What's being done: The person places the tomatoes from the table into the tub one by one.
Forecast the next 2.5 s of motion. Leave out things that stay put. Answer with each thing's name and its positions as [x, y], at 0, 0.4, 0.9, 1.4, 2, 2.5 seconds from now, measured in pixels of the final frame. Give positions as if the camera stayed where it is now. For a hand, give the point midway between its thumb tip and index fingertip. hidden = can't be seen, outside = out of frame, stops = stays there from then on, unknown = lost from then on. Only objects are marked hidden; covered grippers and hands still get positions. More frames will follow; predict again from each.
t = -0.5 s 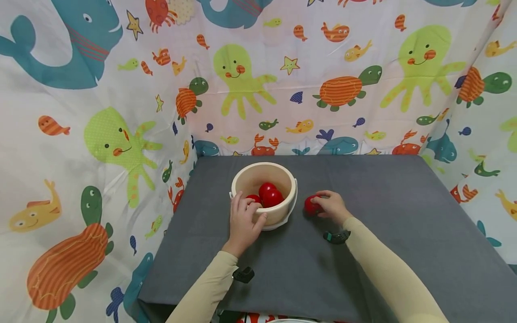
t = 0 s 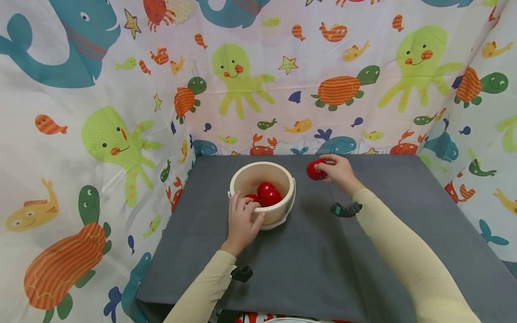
red tomato: [316, 170] [286, 167] [267, 180] [267, 182] [253, 191] [253, 191]
right hand: [318, 162] [288, 160] [269, 172] [268, 174] [265, 178] [274, 175]

